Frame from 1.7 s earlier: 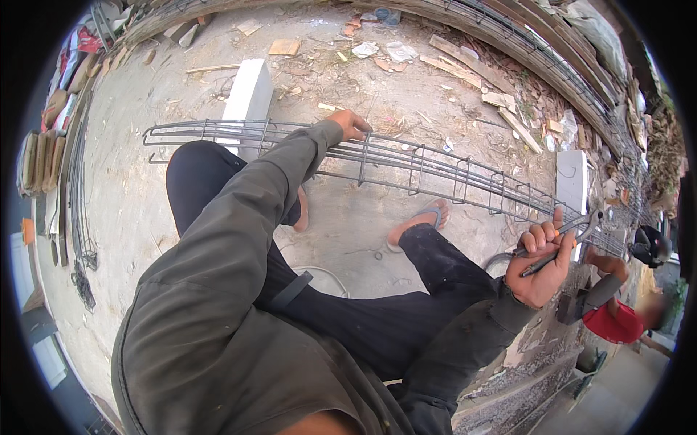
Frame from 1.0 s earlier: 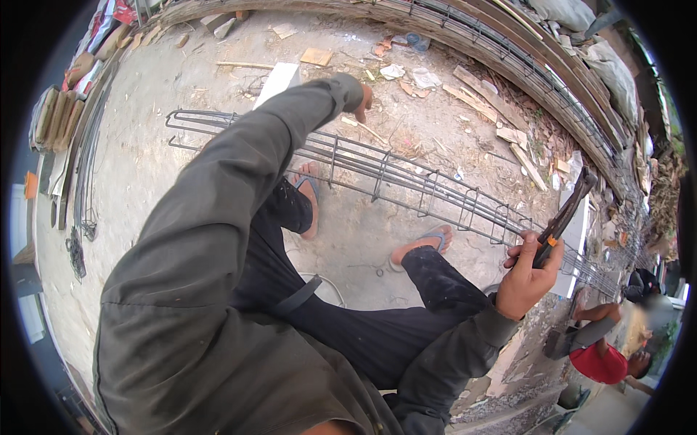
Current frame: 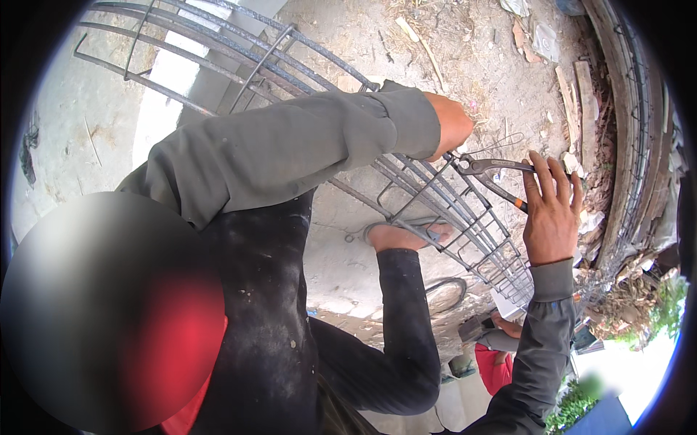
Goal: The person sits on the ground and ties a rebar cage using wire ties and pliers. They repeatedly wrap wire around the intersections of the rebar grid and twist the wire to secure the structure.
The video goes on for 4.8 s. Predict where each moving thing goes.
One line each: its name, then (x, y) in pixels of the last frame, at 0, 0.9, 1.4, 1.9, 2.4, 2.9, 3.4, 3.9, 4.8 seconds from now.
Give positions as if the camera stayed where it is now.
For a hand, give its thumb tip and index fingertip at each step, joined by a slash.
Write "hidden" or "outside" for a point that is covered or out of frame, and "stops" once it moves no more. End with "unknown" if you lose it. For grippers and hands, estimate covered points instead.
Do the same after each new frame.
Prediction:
left hand: (425, 140)/(438, 145) (455, 143)/(455, 138) (447, 142)/(451, 139) (449, 141)/(452, 136) (443, 142)/(447, 138) (425, 144)/(433, 148) (417, 144)/(431, 140) (414, 141)/(430, 138) (408, 131)/(423, 128)
right hand: (531, 198)/(533, 172) (546, 182)/(544, 154) (539, 174)/(531, 157) (533, 203)/(539, 174) (527, 201)/(548, 177) (510, 197)/(530, 203) (520, 180)/(532, 165) (511, 180)/(521, 177) (510, 182)/(518, 176)

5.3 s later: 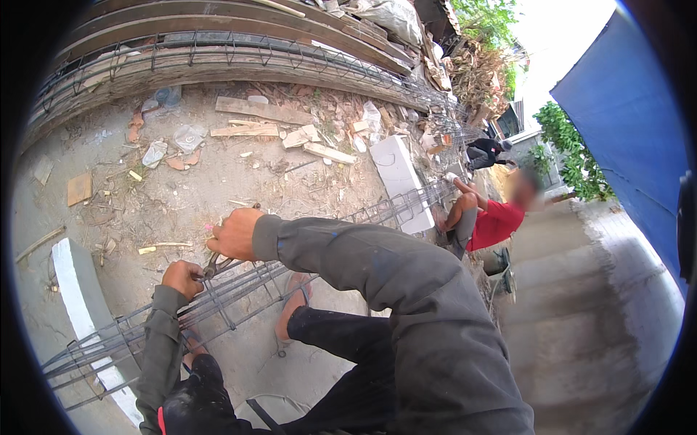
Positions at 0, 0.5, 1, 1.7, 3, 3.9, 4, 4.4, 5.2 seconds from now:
steel pliers with black and orange handles: (220, 261) (226, 267) (274, 256) (313, 240) (336, 257) (357, 265) (354, 265) (354, 268) (343, 280)
left hand: (200, 286)/(202, 277) (200, 281)/(203, 265) (205, 266)/(201, 258) (199, 254)/(191, 253) (203, 257)/(196, 251) (165, 241)/(162, 245) (164, 239)/(161, 243) (177, 250)/(174, 251) (181, 251)/(178, 251)
right hand: (233, 251)/(228, 236) (240, 263)/(242, 258) (297, 260)/(300, 254) (331, 276)/(324, 268) (339, 299)/(330, 277) (362, 305)/(348, 294) (360, 306)/(346, 294) (356, 310)/(344, 300) (350, 320)/(339, 303)

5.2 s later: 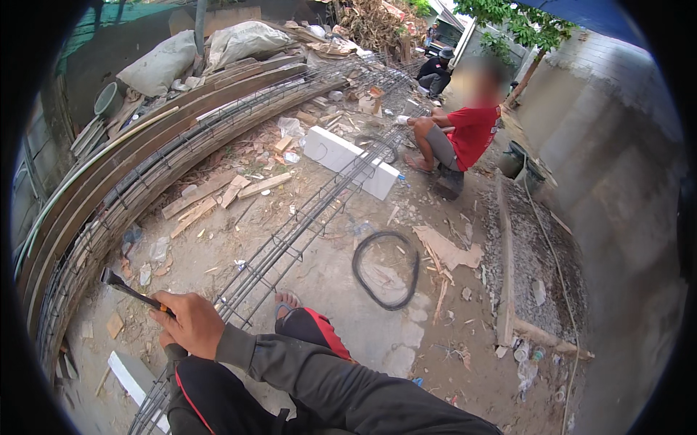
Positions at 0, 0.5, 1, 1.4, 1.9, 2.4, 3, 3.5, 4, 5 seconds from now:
steel pliers with black and orange handles: (135, 294) (155, 254) (155, 255) (158, 260) (156, 270) (152, 271) (135, 273) (143, 271) (166, 252) (139, 263)
left hand: (180, 327)/(181, 328) (182, 329)/(183, 329) (196, 313)/(195, 313) (180, 327)/(183, 330) (186, 324)/(187, 325) (194, 310)/(192, 310) (173, 322)/(175, 326) (179, 328)/(182, 328) (179, 307)/(178, 312) (188, 325)/(188, 328)
right hand: (154, 314)/(160, 307) (171, 279)/(168, 279) (169, 277)/(165, 276) (167, 282)/(165, 278) (165, 290)/(160, 285) (163, 292)/(157, 282) (153, 298)/(149, 291) (156, 293)/(155, 284) (170, 277)/(172, 267) (154, 291)/(161, 295)

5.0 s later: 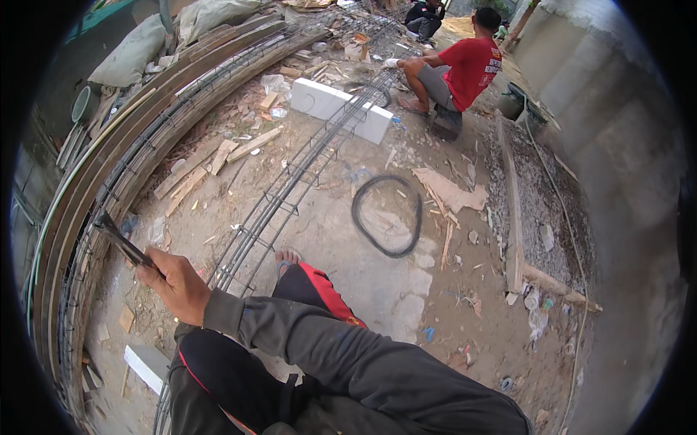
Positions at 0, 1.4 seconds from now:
steel pliers with black and orange handles: (124, 244) (207, 299)
left hand: (195, 298)/(195, 301) (167, 422)/(162, 407)
right hand: (141, 269)/(150, 273) (224, 321)/(223, 311)

